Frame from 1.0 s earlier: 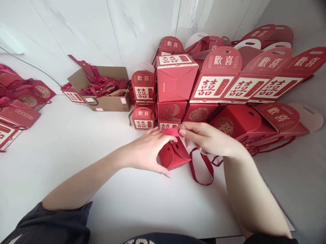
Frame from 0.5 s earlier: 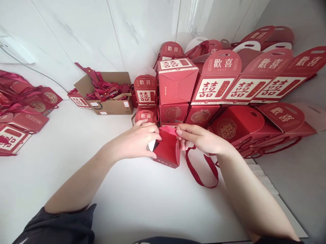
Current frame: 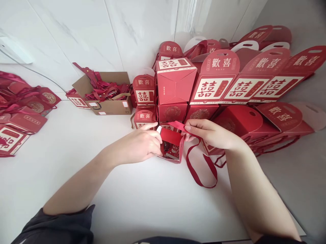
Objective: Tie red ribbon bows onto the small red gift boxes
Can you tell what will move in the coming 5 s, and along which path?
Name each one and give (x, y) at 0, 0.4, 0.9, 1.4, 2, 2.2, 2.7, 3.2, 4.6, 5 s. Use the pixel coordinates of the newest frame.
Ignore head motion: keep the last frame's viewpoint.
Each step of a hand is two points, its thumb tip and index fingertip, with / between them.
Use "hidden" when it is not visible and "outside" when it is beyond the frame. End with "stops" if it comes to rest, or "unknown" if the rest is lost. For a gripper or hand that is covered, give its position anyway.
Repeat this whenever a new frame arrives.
small red gift box: (170, 145) (166, 150) stops
red satin ribbon: (199, 168) (198, 168) (198, 168) (199, 166) (200, 166) (199, 167) (199, 173) (194, 180) (194, 180) (185, 168)
left hand: (159, 151)/(158, 160) (163, 147)/(160, 141) (163, 145)/(165, 144) (168, 148)/(175, 144) (170, 148)/(176, 143) (173, 145)/(176, 143) (162, 134)/(163, 137) (161, 141)/(162, 133) (166, 132)/(158, 141) (135, 126)/(131, 132)
right hand: (185, 127)/(187, 137) (184, 126)/(186, 136) (185, 135)/(191, 146) (193, 144)/(203, 158) (191, 146)/(201, 158) (187, 145)/(199, 159) (175, 139)/(176, 146) (174, 131)/(173, 137) (168, 141)/(167, 146) (171, 141)/(170, 146)

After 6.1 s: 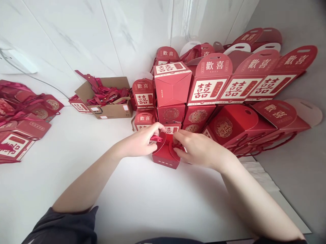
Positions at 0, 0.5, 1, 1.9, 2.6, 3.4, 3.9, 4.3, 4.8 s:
small red gift box: (167, 152) (166, 153) (165, 154) (168, 155) (168, 154) (167, 154) (161, 158) (169, 150) (166, 150)
red satin ribbon: (160, 140) (161, 142) (173, 149) (164, 149) (163, 144) (160, 148) (167, 146) (173, 136) (184, 123)
left hand: (155, 144)/(165, 135) (162, 144)/(163, 148) (161, 146)/(158, 148) (164, 150)/(155, 153) (146, 144)/(148, 146) (132, 154)/(132, 158) (139, 122)/(149, 128) (163, 137)/(161, 139) (163, 152)/(154, 146)
right hand: (178, 146)/(178, 146) (180, 143)/(179, 146) (177, 142)/(178, 144) (173, 141)/(182, 148) (191, 139)/(188, 145) (208, 123)/(203, 125) (188, 93)/(187, 87) (194, 97)/(192, 103) (201, 95)/(199, 100)

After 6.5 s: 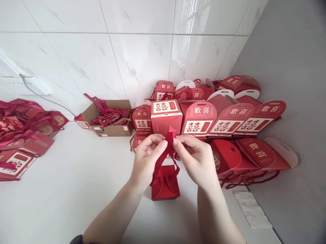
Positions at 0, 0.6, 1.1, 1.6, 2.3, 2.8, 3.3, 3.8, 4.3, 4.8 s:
red satin ribbon: (166, 150) (167, 153) (170, 161) (170, 162) (168, 169) (167, 167) (167, 164) (170, 164) (173, 151) (169, 146)
left hand: (165, 142)/(165, 145) (169, 144)/(168, 148) (176, 152)/(174, 153) (173, 150)/(175, 150) (175, 155)/(177, 158) (174, 152)/(176, 155) (172, 151)/(175, 156) (176, 153)/(176, 160) (174, 148)/(170, 159) (169, 145)/(170, 152)
right hand: (173, 142)/(168, 146) (171, 142)/(168, 149) (176, 139)/(172, 146) (172, 145)/(167, 146) (177, 140)/(171, 145) (182, 136)/(172, 135) (181, 136)/(173, 140) (180, 140)/(179, 147) (180, 136)/(180, 142) (172, 143)/(172, 147)

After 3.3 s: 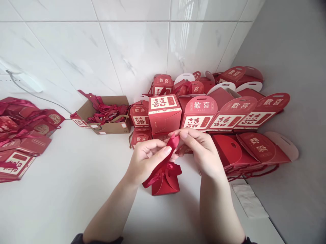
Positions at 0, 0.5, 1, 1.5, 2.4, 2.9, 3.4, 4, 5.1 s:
small red gift box: (165, 181) (165, 181) (165, 181) (165, 181) (167, 181) (171, 181) (172, 182) (167, 184) (166, 185)
red satin ribbon: (166, 163) (170, 162) (172, 149) (168, 144) (190, 159) (187, 161) (185, 169) (182, 162) (166, 168)
left hand: (171, 149)/(174, 154) (175, 151)/(175, 158) (173, 146)/(169, 157) (168, 143)/(169, 150) (166, 189)/(174, 170) (172, 183)/(174, 181) (174, 180)/(177, 182) (169, 180)/(171, 179) (169, 184)/(171, 182)
right hand: (180, 133)/(172, 138) (179, 137)/(178, 144) (179, 134)/(180, 140) (171, 141)/(172, 144) (207, 142)/(207, 148) (198, 146)/(201, 154) (196, 154)/(198, 161) (195, 146)/(198, 153) (170, 172)/(170, 174)

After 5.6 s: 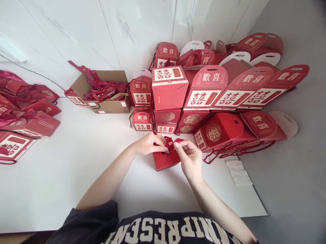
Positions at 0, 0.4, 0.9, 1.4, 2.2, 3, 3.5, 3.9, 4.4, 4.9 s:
small red gift box: (166, 157) (169, 150) (168, 154) (163, 156) (164, 158) (163, 159) (161, 159) (160, 157) (163, 160) (165, 157)
red satin ribbon: (171, 144) (159, 147) (161, 157) (155, 165) (147, 164) (159, 155) (155, 158) (150, 161) (168, 156) (167, 160)
left hand: (169, 150)/(170, 153) (168, 147)/(163, 152) (171, 150)/(167, 154) (169, 148)/(167, 153) (166, 155)/(162, 158) (166, 156)/(162, 158) (162, 157)/(161, 161) (162, 156)/(163, 157) (160, 157)/(162, 159) (159, 152)/(160, 155)
right hand: (176, 144)/(176, 147) (151, 163)/(144, 163) (137, 189)/(134, 189) (168, 153)/(166, 152) (168, 151)/(167, 145) (169, 155)/(171, 152) (169, 154)/(171, 156) (172, 161)/(166, 161) (171, 154)/(166, 154) (167, 152)/(165, 153)

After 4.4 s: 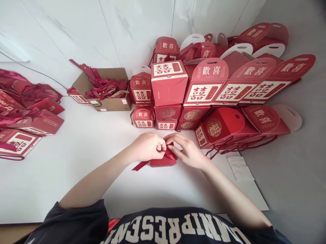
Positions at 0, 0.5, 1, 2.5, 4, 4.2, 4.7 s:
left hand: (161, 153)/(163, 155) (159, 148)/(161, 151) (159, 148)/(160, 151) (159, 148)/(161, 150) (158, 147)/(161, 150) (158, 147)/(160, 150) (156, 146)/(152, 151)
right hand: (171, 150)/(166, 149) (167, 148)/(165, 149) (171, 148)/(167, 146) (172, 141)/(170, 140) (167, 143)/(174, 147) (166, 146)/(174, 152) (168, 146)/(175, 153)

